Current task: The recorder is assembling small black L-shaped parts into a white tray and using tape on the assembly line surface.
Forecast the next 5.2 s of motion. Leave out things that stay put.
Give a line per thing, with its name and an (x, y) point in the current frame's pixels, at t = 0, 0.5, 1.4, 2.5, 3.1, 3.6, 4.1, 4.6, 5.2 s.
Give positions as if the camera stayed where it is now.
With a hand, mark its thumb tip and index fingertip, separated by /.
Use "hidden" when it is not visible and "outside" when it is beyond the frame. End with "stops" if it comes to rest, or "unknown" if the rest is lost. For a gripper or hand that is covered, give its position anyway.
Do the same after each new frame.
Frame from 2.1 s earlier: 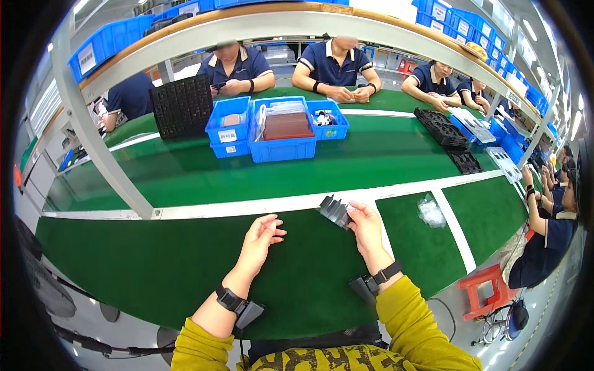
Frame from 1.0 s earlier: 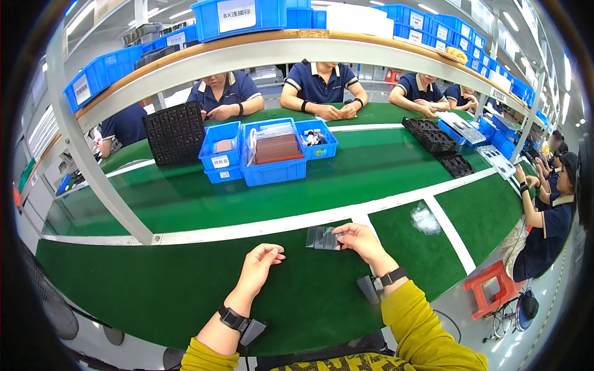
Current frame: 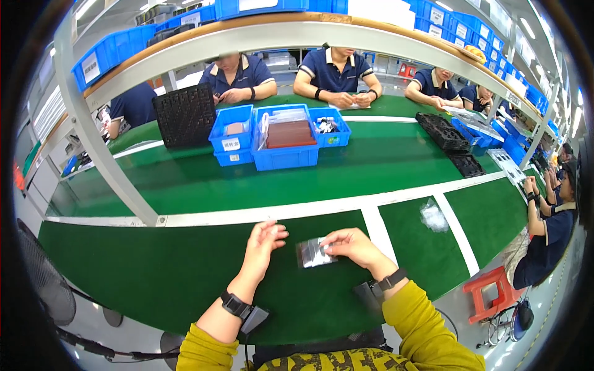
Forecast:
stack of clear film sheets: (316, 252) (293, 261) (292, 253) hidden (254, 254) stops
white plastic tray: (473, 122) (473, 122) (418, 143) (340, 210) stops
black L-shaped part: hidden (348, 229) (348, 229) (348, 229) (348, 229) (348, 229) (348, 229) (350, 228) (334, 294)
small clear tape sheet: hidden hidden hidden (291, 248) (306, 266) (311, 272) (319, 295) (311, 294) (311, 294)
left hand: (274, 230)/(276, 223) (296, 258)/(291, 231) (290, 245)/(283, 238) (288, 244)/(279, 224) (305, 263)/(301, 239) (308, 267)/(302, 246) (316, 292)/(315, 278) (308, 293)/(307, 277) (323, 297)/(332, 271)
right hand: (326, 250)/(320, 245) (308, 260)/(304, 256) (431, 155)/(429, 154) (336, 258)/(335, 264) (314, 262)/(320, 256) (416, 214)/(417, 213) (422, 216)/(427, 210) (361, 236)/(363, 222) (346, 298)/(348, 298)

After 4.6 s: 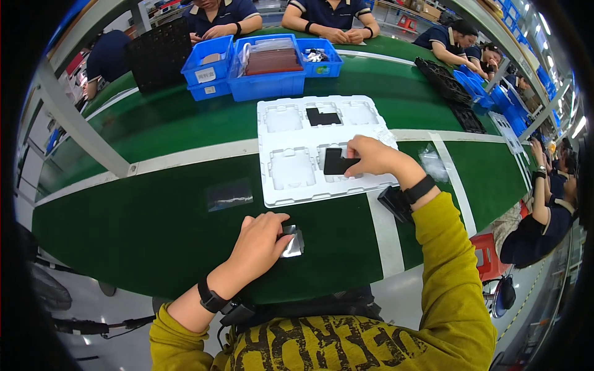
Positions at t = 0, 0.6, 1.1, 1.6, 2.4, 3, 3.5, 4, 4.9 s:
black L-shaped part: (338, 164) (316, 245) (305, 246) (294, 241) (299, 235) (306, 237) (314, 231) (319, 244) (318, 244)
left hand: (288, 240)/(287, 221) (304, 247)/(314, 215) (291, 230)/(309, 224) (267, 215)/(301, 221) (296, 240)/(299, 193) (293, 234)/(303, 210) (287, 224)/(303, 198) (277, 287)/(294, 254) unknown
right hand: (350, 175)/(353, 160) (332, 249)/(334, 250) (325, 250)/(325, 251) (314, 247)/(315, 248) (321, 239)/(320, 240) (363, 213)/(297, 220) (371, 224)/(314, 220) (335, 276)/(320, 246) (335, 275)/(321, 249)

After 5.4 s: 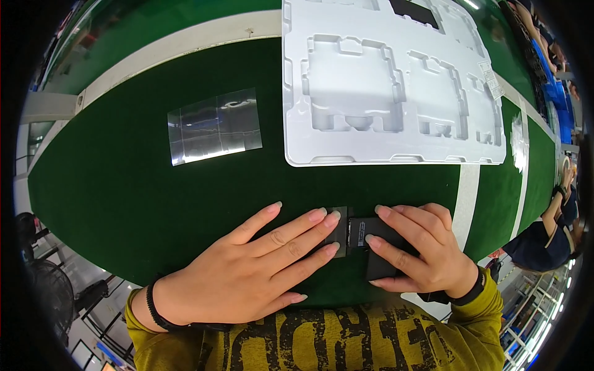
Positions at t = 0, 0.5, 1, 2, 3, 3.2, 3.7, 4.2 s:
black L-shaped part: (381, 243) (380, 243) (383, 248) (407, 280) (373, 237) (366, 245) (364, 303) (374, 335)
small clear tape sheet: (336, 232) (336, 232) (336, 237) (327, 294) stops
right hand: (383, 277)/(376, 240) (384, 276)/(377, 239) (384, 284)/(378, 242) (471, 228)/(397, 258) (431, 233)/(430, 237) (423, 252)/(429, 249) (421, 289)/(430, 301) (403, 259)/(408, 267)

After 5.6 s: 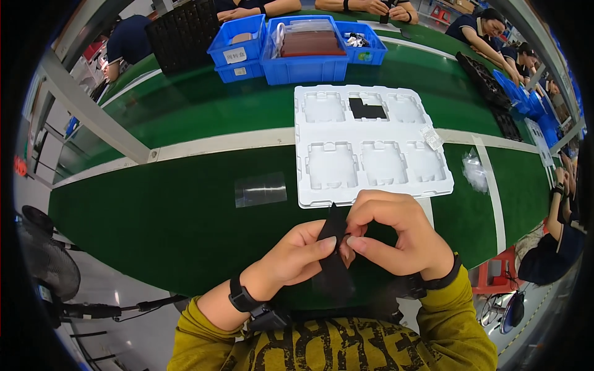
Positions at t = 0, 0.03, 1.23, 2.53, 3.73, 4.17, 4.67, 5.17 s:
black L-shaped part: (333, 252) (334, 252) (325, 261) (325, 205) (326, 242) (330, 225) (329, 221) (332, 227)
left hand: (330, 240)/(350, 244) (330, 239)/(349, 243) (325, 253)/(335, 257) (274, 212)/(300, 163) (244, 209)/(332, 202) (301, 220)/(331, 210) (331, 239)/(342, 211) (330, 250)/(334, 177)
right hand: (353, 243)/(358, 236) (355, 242)/(359, 236) (343, 249)/(349, 250) (358, 198)/(353, 216) (336, 219)/(327, 229) (335, 227)/(332, 218) (340, 231)/(339, 222) (348, 212)/(339, 214)

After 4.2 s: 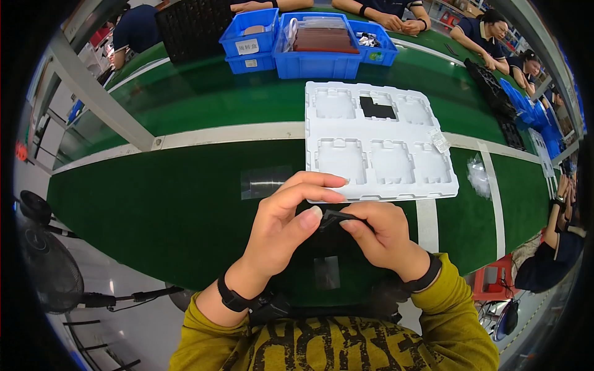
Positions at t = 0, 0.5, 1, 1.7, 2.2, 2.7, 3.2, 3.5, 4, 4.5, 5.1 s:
black L-shaped part: (338, 221) (339, 217) (341, 223) (346, 222) (365, 244) (355, 231) (357, 233) (344, 230) (339, 210) (389, 164) (391, 168)
small clear tape sheet: (327, 273) (327, 273) (327, 273) (327, 273) (327, 273) (327, 273) (327, 273) (327, 273) (327, 273) (324, 268) (321, 258)
left hand: (314, 213)/(342, 205) (342, 234)/(354, 206) (341, 245)/(346, 172) (361, 268)/(357, 185) (342, 246)/(341, 192) (328, 232)/(337, 213) (331, 235)/(335, 221) (328, 231)/(340, 203) (327, 209)/(331, 190) (330, 283)/(340, 240) (322, 268)/(326, 231)
right hand: (343, 223)/(341, 214) (349, 227)/(348, 218) (357, 208)/(348, 210) (363, 204)/(355, 206) (349, 218)/(333, 250) (364, 234)/(363, 222) (363, 239)/(363, 226) (360, 235)/(359, 226) (360, 203)/(354, 205) (397, 158)/(402, 162) (396, 193)/(403, 191)

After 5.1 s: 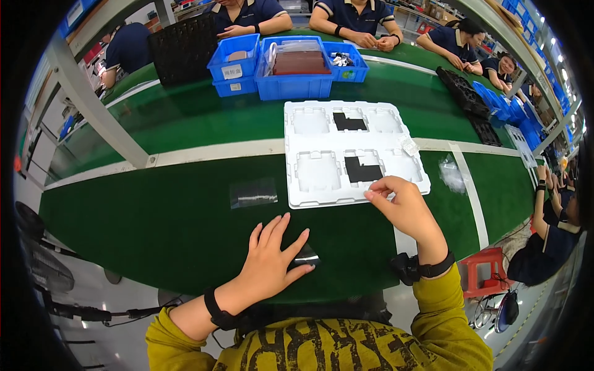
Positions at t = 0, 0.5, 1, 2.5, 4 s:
black L-shaped part: (348, 123) (348, 123) (348, 123) (352, 114) (309, 256)
small clear tape sheet: (304, 257) (324, 243) (332, 252) (318, 242) hidden
left hand: (308, 269)/(308, 234) (317, 266)/(316, 222) (324, 251)/(318, 252) (312, 239)/(307, 237) (276, 237)/(317, 200)
right hand: (369, 194)/(376, 192) (335, 250)/(342, 241) (332, 249)/(339, 240) (364, 120)/(371, 118) (336, 257)/(332, 258)

